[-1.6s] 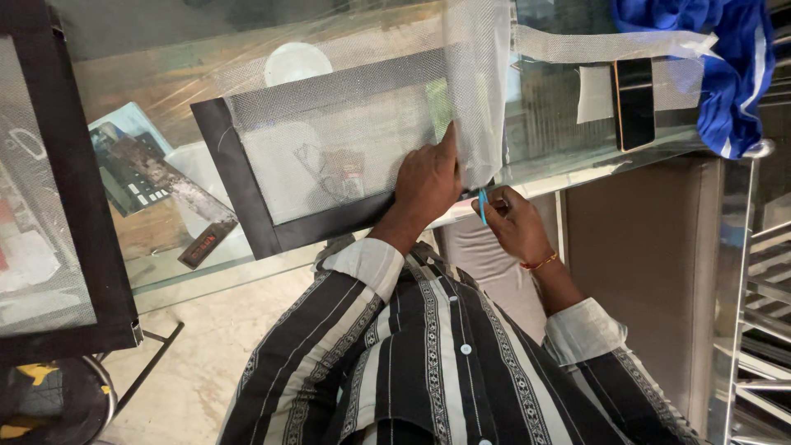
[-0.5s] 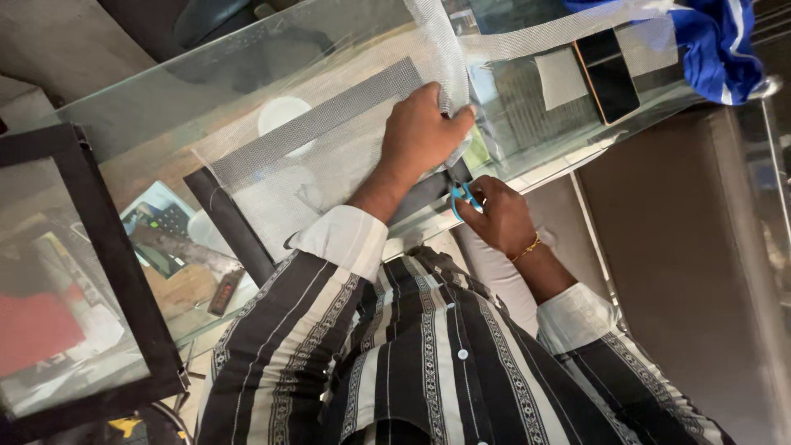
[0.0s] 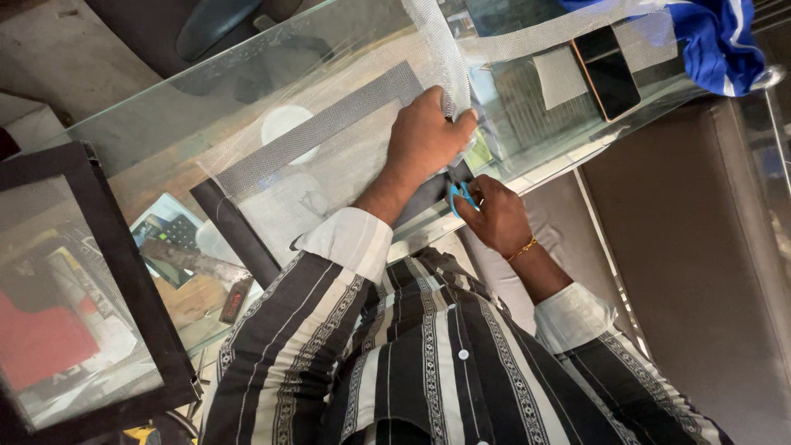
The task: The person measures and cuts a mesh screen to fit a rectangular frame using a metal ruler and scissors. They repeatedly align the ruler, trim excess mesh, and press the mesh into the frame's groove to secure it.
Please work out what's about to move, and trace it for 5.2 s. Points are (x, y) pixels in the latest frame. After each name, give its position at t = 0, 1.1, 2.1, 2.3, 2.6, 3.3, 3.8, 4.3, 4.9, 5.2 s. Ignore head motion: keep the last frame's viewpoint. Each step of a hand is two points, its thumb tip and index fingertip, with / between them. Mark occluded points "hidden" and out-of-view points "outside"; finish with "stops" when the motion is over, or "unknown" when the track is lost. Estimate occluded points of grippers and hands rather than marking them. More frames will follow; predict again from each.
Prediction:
blue-handled scissors: (455, 185) (453, 175) (445, 156) (444, 153) (441, 151) (435, 141) (437, 140) (428, 125) (432, 119) (435, 116)
large mesh sheet: (331, 151) (327, 148) (324, 146) (323, 145) (320, 144) (314, 144) (315, 143) (310, 137) (305, 152) (305, 153)
curled mesh offcut: (447, 68) (440, 55) (440, 47) (435, 46) (432, 39) (423, 32) (417, 29) (422, 19) (440, 0) (438, 1)
left hand: (473, 114)/(448, 116) (465, 96)/(448, 100) (470, 87)/(450, 89) (466, 78)/(449, 77) (462, 71)/(443, 73) (456, 59)/(436, 61) (450, 48)/(432, 54) (463, 46)/(442, 51) (492, 91)/(503, 38) (503, 96)/(507, 40)
right hand: (456, 200)/(473, 195) (454, 190)/(473, 187) (444, 168)/(464, 160) (442, 168)/(464, 160) (441, 168)/(461, 159) (437, 158)/(456, 150) (435, 159)/(456, 147) (421, 136)/(449, 132) (422, 124)/(431, 107) (428, 121)/(436, 110)

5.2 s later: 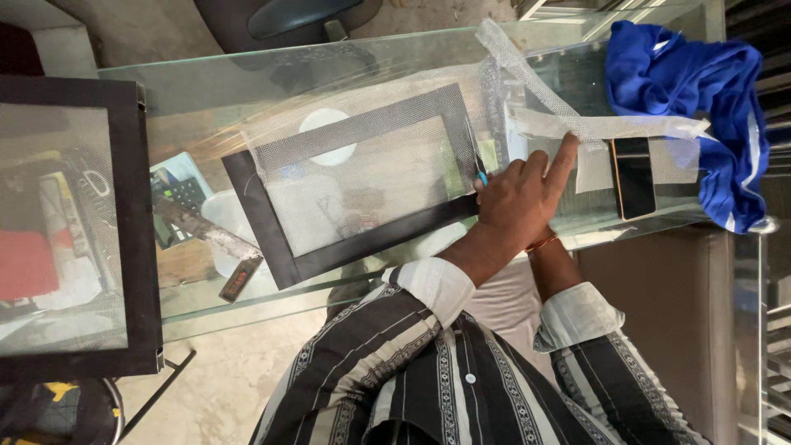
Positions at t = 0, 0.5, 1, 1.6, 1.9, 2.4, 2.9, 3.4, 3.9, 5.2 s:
blue-handled scissors: (480, 171) (480, 168) (480, 165) (479, 167) (477, 162) (478, 156) (482, 151) (481, 143) (487, 129) (481, 100)
large mesh sheet: (357, 167) (358, 166) (360, 164) (361, 163) (363, 166) (366, 165) (367, 165) (369, 167) stops
curled mesh offcut: (522, 82) (523, 83) (520, 84) (520, 84) (520, 88) (520, 91) (520, 93) (524, 97) (524, 108) (529, 112)
left hand: (549, 176)/(572, 134) (557, 177)/(567, 133) (549, 175)/(561, 133) (555, 176)/(563, 124) (561, 184)/(565, 128) (559, 186)/(557, 134) (568, 186)/(561, 132) (568, 195)/(562, 139) (573, 204)/(571, 149) (583, 210)/(581, 156)
right hand: (473, 174)/(482, 166) (472, 173)/(480, 172) (468, 176)/(475, 179) (464, 175)/(473, 180) (469, 170)/(480, 172) (475, 168)/(482, 163) (477, 166)/(480, 152) (485, 172)/(478, 152) (541, 163)/(512, 127) (534, 120)/(504, 101)

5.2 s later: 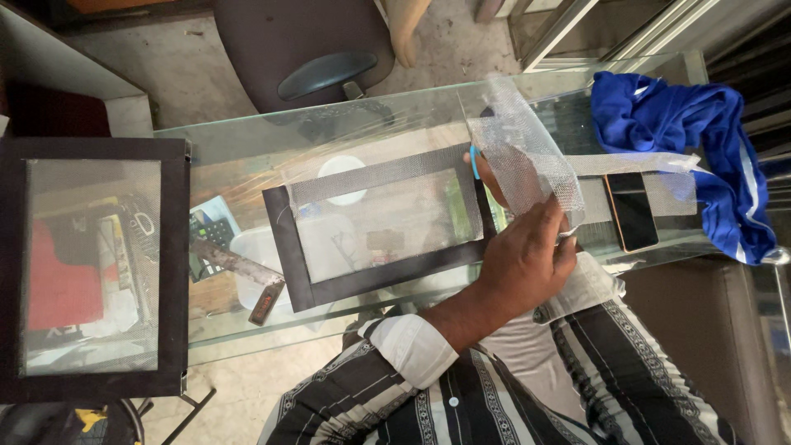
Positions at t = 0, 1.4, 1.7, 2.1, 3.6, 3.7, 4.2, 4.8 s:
blue-handled scissors: (472, 146) (517, 213) (521, 230) (537, 226) (546, 219) stops
small black rectangular frame: (382, 224) (382, 224) (382, 224) (382, 224) (384, 191) (373, 195) (372, 204) (378, 203)
large mesh sheet: (381, 206) (387, 208) (387, 208) (387, 208) (397, 184) (386, 189) (381, 202) (392, 205)
curled mesh offcut: (525, 155) (404, 85) (382, 121) (462, 206) stops
left hand: (570, 242)/(560, 192) (359, 84)/(345, 49) (326, 120)/(277, 92) (326, 249)/(282, 228) (354, 224)/(330, 192) (393, 266)/(377, 233) (406, 315)/(397, 292) (405, 312)/(402, 297)
right hand: (524, 162)/(497, 146) (513, 219)/(517, 219) (517, 241)/(537, 235) (538, 241)/(547, 239) (447, 282)/(442, 283) (432, 301)/(429, 303) (439, 293)/(426, 273) (453, 298)/(442, 287)

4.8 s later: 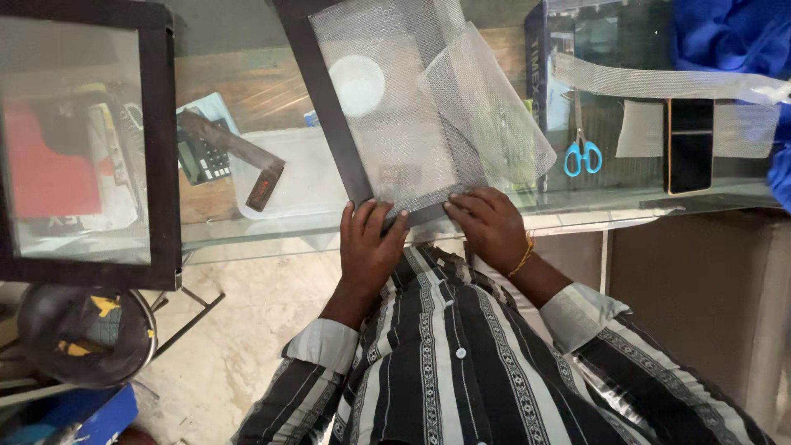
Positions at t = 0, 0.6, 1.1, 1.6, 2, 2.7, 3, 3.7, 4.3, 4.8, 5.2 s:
left hand: (406, 230)/(404, 213) (406, 230)/(404, 214) (402, 232)/(397, 220) (383, 223)/(376, 209) (380, 209)/(371, 199) (380, 206)/(361, 171) (407, 224)/(392, 199) (426, 228)/(394, 201) (434, 225)/(405, 194) (443, 222)/(417, 195) (442, 222)/(413, 196)
right hand: (460, 220)/(450, 206) (466, 216)/(468, 213) (409, 221)/(397, 209) (395, 218)/(389, 209) (391, 206)/(390, 203) (396, 209)/(392, 196) (412, 211)/(407, 206) (400, 197)/(406, 194) (432, 204)/(429, 200) (429, 190)/(435, 193) (445, 205)/(443, 192)

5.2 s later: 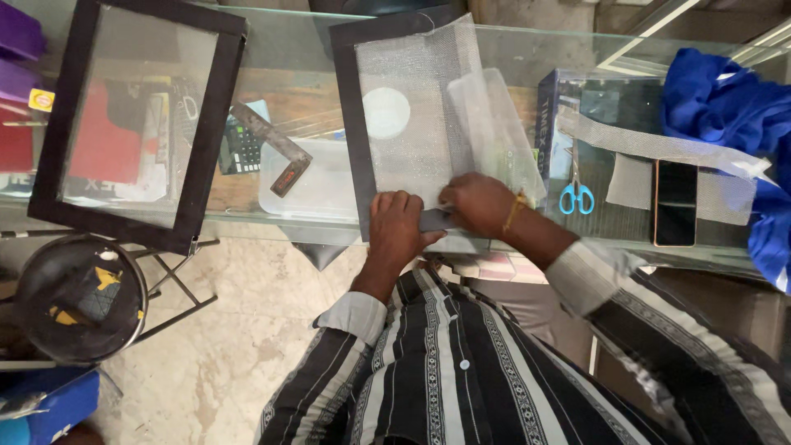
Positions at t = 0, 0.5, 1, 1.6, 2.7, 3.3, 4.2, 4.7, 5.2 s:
large mesh sheet: (421, 121) (422, 121) (423, 120) (425, 118) (409, 110) stops
rusty metal L-shaped ruler: (278, 140) (278, 140) (278, 140) (278, 140) (397, 183) (443, 129) (433, 176) (417, 200) (435, 180)
left hand: (441, 236)/(419, 207) (455, 233)/(442, 204) (457, 232)/(442, 205) (452, 234)/(440, 196) (425, 233)/(415, 228) (364, 157)/(354, 132) (381, 170)/(362, 130) stops
right hand: (447, 219)/(447, 209) (453, 205)/(457, 207) (460, 207)/(463, 202) (468, 266)/(459, 250) (486, 260)/(483, 226) (464, 130)/(466, 119) (450, 173)/(450, 166) (433, 211)/(438, 212) (451, 182)/(455, 183)

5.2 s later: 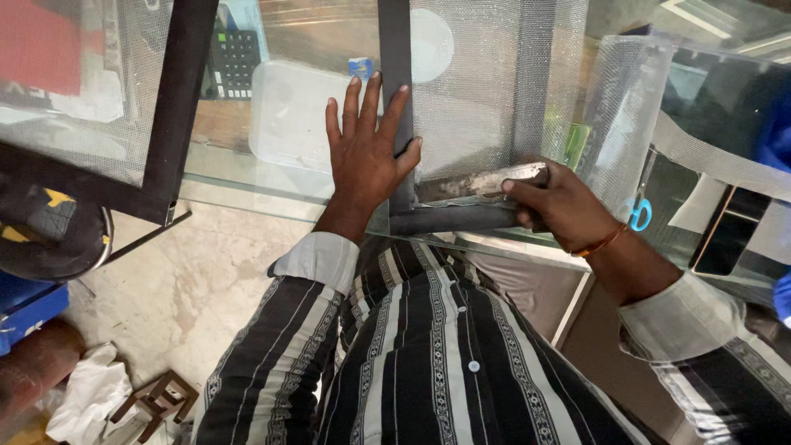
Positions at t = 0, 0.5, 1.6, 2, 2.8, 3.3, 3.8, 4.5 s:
rusty metal L-shaped ruler: (489, 183) (488, 181) (436, 117) (432, 114) (422, 121) (479, 123) (470, 124) (465, 128)
left hand: (419, 143)/(405, 89) (416, 144)/(403, 89) (425, 110)/(414, 53) (427, 106)/(415, 51) (432, 104)/(413, 55) (444, 137)/(424, 98) (465, 227)/(437, 192) (456, 227)/(435, 195)
right hand: (507, 186)/(507, 183) (509, 184)/(508, 187) (441, 118)/(465, 112) (439, 118)/(445, 104) (433, 135)/(425, 113) (482, 119)/(495, 113) (476, 123)/(493, 123) (471, 132)/(486, 133)

